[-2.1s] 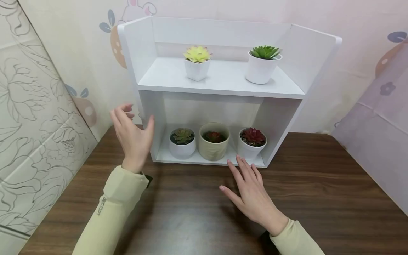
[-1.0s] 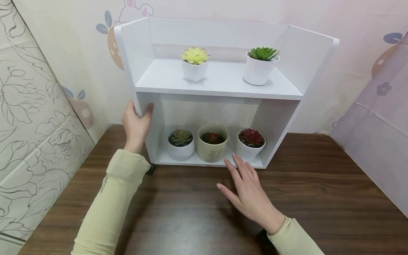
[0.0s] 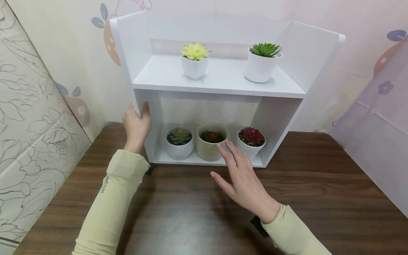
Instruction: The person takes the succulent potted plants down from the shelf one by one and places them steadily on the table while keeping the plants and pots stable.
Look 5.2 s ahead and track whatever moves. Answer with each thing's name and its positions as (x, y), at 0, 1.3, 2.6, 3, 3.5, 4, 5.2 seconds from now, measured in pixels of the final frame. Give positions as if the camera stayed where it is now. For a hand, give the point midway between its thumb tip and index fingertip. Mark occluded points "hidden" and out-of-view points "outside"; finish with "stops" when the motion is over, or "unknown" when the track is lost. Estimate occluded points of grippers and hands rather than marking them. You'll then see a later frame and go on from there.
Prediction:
right hand: (222, 161) (227, 135) (220, 111) (218, 102) (219, 90) (214, 79) (208, 64)

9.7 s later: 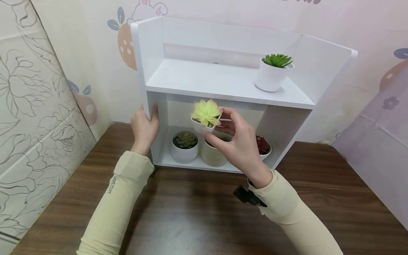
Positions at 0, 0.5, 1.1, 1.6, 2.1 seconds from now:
yellow-green succulent in small white faceted pot: (206, 118) (207, 127) (204, 140) (199, 148) (196, 153)
right hand: (215, 123) (215, 134) (213, 145) (208, 154) (204, 159)

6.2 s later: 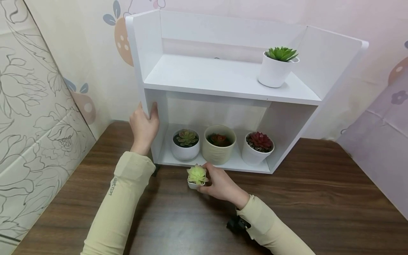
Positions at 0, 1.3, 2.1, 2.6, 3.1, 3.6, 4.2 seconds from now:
right hand: (206, 180) (208, 169) (228, 143) (249, 123) (263, 105) (281, 86) (292, 78)

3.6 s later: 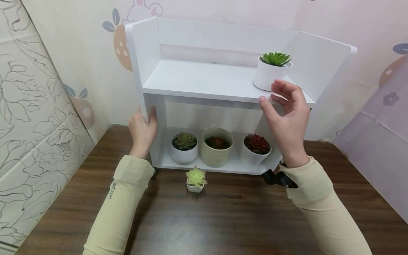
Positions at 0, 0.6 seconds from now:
right hand: (275, 89) (286, 81)

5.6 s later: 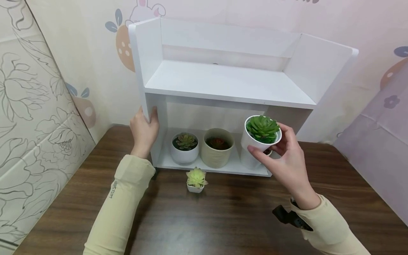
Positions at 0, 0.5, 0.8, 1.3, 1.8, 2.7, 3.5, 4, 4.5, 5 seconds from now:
bright green succulent in round white pot: (261, 135) (258, 142) (255, 147) (246, 155) (237, 162) (229, 172) (227, 178) stops
right hand: (269, 137) (265, 145) (260, 150) (252, 159) (244, 165) (235, 175) (231, 181) (232, 182) stops

